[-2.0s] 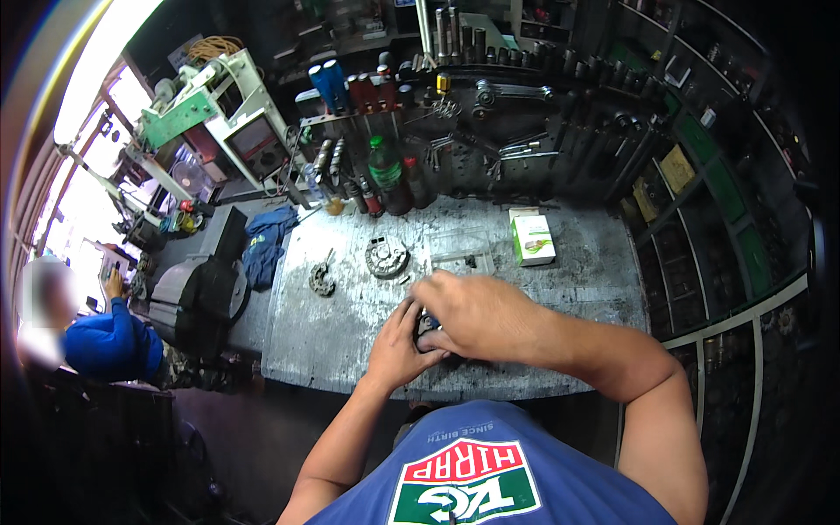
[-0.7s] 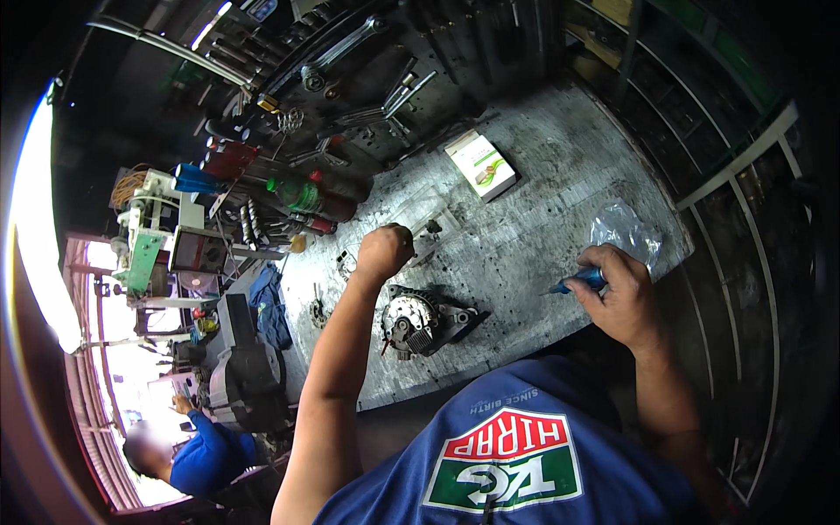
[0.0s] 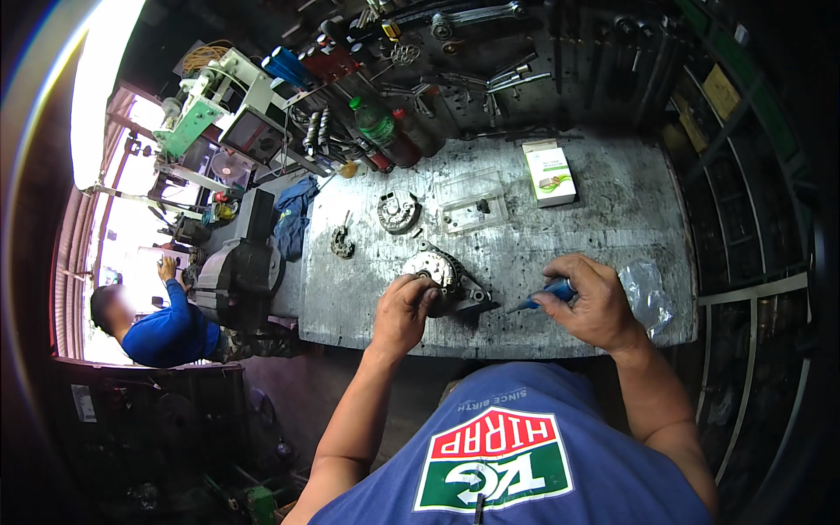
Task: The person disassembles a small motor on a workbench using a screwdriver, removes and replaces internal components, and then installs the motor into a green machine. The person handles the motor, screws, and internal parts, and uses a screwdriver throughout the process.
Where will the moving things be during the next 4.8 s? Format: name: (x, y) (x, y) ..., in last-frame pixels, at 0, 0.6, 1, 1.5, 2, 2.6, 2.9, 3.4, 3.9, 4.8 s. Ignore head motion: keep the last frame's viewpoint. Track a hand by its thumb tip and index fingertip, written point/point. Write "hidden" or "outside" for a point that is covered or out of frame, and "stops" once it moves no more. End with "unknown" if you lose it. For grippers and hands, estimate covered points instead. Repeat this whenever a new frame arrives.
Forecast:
blue-handled screwdriver: (549, 295) (558, 309) (496, 282) (441, 274) (414, 285) hidden hidden hidden hidden hidden
left hand: (434, 292)/(431, 287) (445, 294)/(439, 285) (448, 302)/(442, 285) (450, 294)/(448, 285) (456, 304)/(448, 281) (441, 288)/(440, 259) (439, 294)/(434, 260) (436, 308)/(430, 262) (451, 307)/(434, 254) (441, 310)/(410, 265)
right hand: (537, 301)/(548, 273) (548, 309)/(563, 279) (491, 289)/(504, 256) (437, 286)/(427, 254) (405, 296)/(413, 263) (411, 283)/(414, 258) (401, 285)/(429, 256) (389, 315)/(392, 278) (421, 288)/(430, 255) (430, 288)/(438, 263)

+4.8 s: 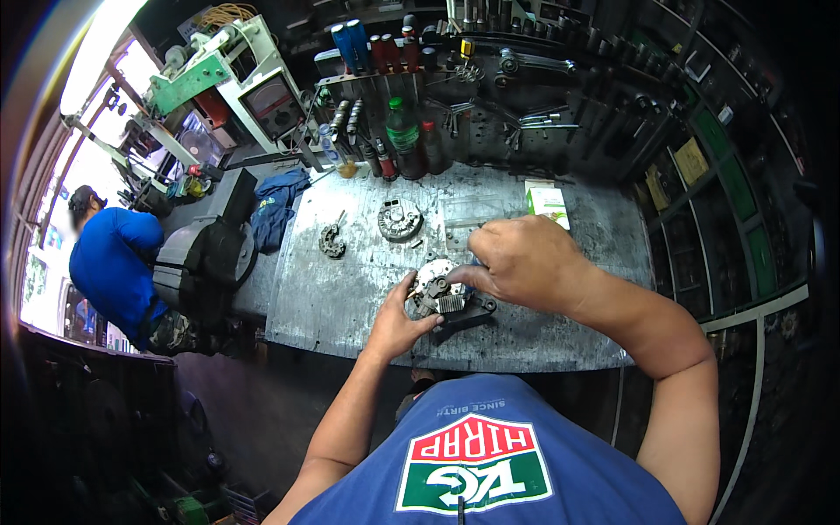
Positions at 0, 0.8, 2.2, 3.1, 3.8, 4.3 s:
blue-handled screwdriver: hidden (475, 274) (478, 275) (575, 283) (572, 309) (508, 306)
left hand: (440, 320)/(410, 273) (443, 320)/(410, 275) (453, 310)/(410, 268) (417, 296)/(398, 274) (461, 228)/(459, 228) (399, 303)/(402, 296)
right hand: (475, 287)/(484, 264) (462, 287)/(483, 269) (475, 286)/(472, 263) (571, 282)/(579, 268) (571, 315)/(581, 303) (536, 303)/(540, 287)

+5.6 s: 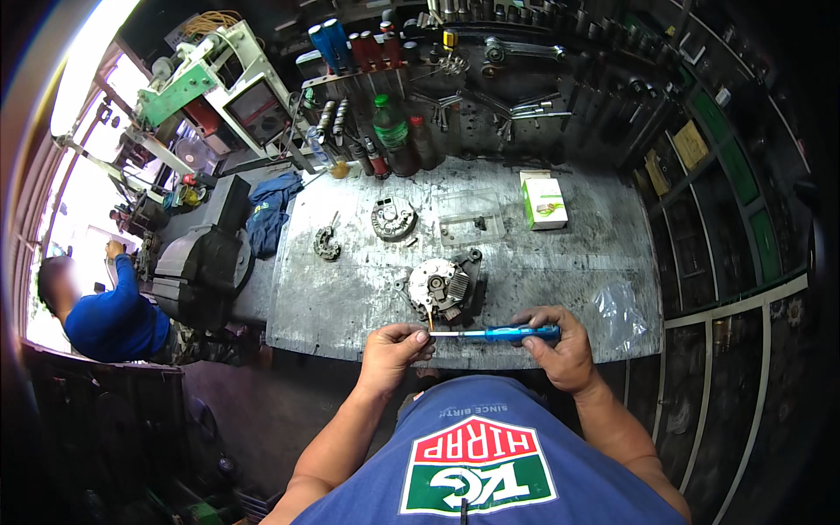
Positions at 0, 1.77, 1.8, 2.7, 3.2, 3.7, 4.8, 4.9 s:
blue-handled screwdriver: (501, 333) (433, 284) (435, 277) (423, 286) hidden hidden (424, 282) (425, 283)
left hand: (424, 333)/(425, 329) (435, 306)/(429, 288) (434, 306)/(428, 286) (452, 312)/(423, 265) (450, 313)/(422, 268) (449, 312)/(439, 286) (452, 310)/(410, 269) (452, 311)/(411, 269)
right hand: (525, 340)/(531, 323) (439, 288)/(436, 265) (441, 282)/(438, 261) (418, 293)/(424, 267) (419, 282)/(431, 256) (437, 285)/(436, 265) (416, 284)/(415, 263) (434, 270)/(440, 254)

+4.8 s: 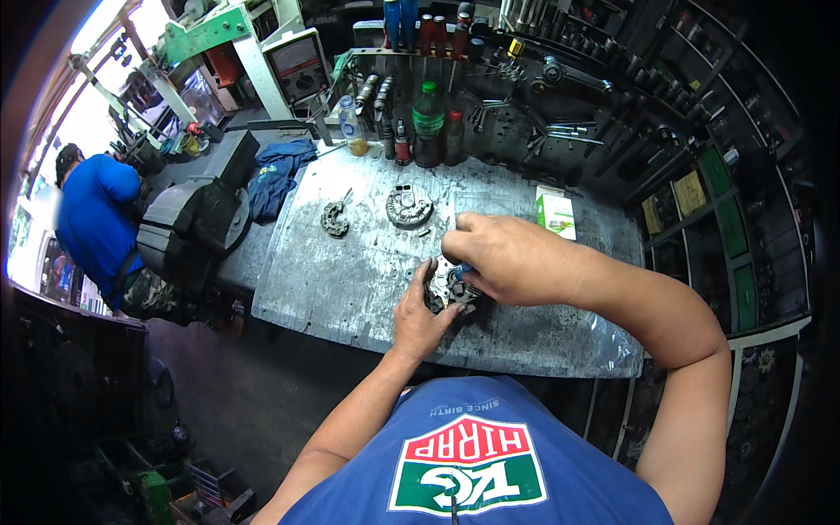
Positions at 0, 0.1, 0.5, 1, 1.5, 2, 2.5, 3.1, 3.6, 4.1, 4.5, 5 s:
blue-handled screwdriver: (461, 273) (461, 273) (464, 275) (467, 277) (470, 278) (476, 263) (473, 265) (471, 272) (469, 278) (477, 294) (474, 292) (500, 245)
left hand: (460, 307)/(426, 259) (459, 307)/(427, 259) (460, 306)/(429, 260) (458, 317)/(421, 265) (458, 318)/(443, 252) (464, 315)/(435, 256) (464, 313)/(432, 257) (465, 316)/(435, 258) (456, 313)/(445, 262) (456, 312)/(442, 270) (456, 313)/(441, 269) (454, 316)/(440, 263)
right hand: (453, 274)/(454, 253) (468, 263)/(475, 248) (472, 267)/(478, 253) (476, 281)/(467, 259) (470, 289)/(466, 265) (480, 278)/(483, 258) (471, 278)/(477, 257) (469, 281)/(479, 262) (443, 293)/(451, 280) (436, 299)/(455, 297) (434, 288)/(449, 288) (470, 239)/(475, 246)

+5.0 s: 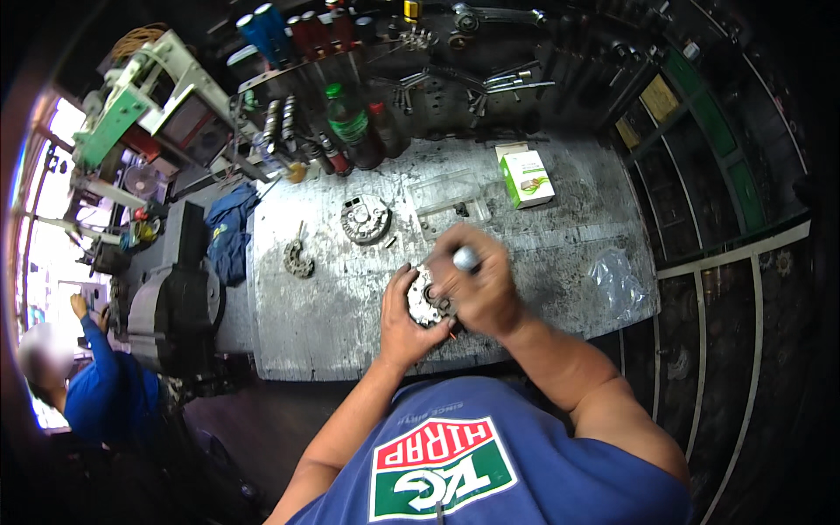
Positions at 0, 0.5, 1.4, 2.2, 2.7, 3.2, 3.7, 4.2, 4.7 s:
blue-handled screwdriver: (463, 261) (495, 253) (477, 289) (471, 321) (474, 323) (496, 248) (485, 243) (463, 251) (489, 266)
small metal motor (alternator): (433, 299) (448, 293) (439, 303) (439, 294) (440, 298) (452, 293) (455, 293) stops
left hand: (448, 320)/(415, 272) (457, 315)/(452, 287) (457, 318)/(419, 263) (441, 319)/(434, 271) (451, 325)/(424, 275) (458, 321)/(448, 264) unknown
right hand: (425, 268)/(435, 271) (464, 251)/(461, 260) (469, 322)/(462, 312) (457, 358)/(459, 338) (433, 340)/(451, 327) (487, 228)/(479, 242) (466, 236)/(458, 249) (460, 270)/(451, 266) (474, 280)/(475, 274)

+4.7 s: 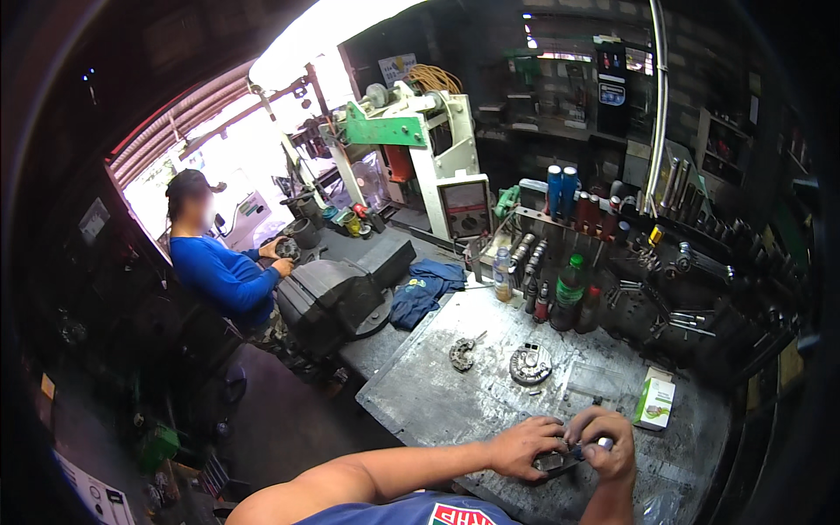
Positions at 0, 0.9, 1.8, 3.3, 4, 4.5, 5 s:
blue-handled screwdriver: (597, 446) (592, 464) (591, 439) (583, 451) (565, 456) stops
small metal motor (alternator): (554, 457) (540, 457) (540, 456) (541, 448) (538, 438) (546, 448) (550, 450)
left hand: (545, 474)/(565, 448) (525, 478)/(560, 438) (525, 476)/(549, 449) (538, 470)/(542, 452) (538, 462)/(549, 445) (540, 472)/(561, 410) (536, 477)/(552, 414)
right hand: (584, 449)/(585, 447) (565, 469)/(575, 469) (576, 436)/(567, 441) (550, 438)/(560, 436) (550, 467)/(535, 454) (563, 462)/(565, 444) (578, 469)/(587, 456)

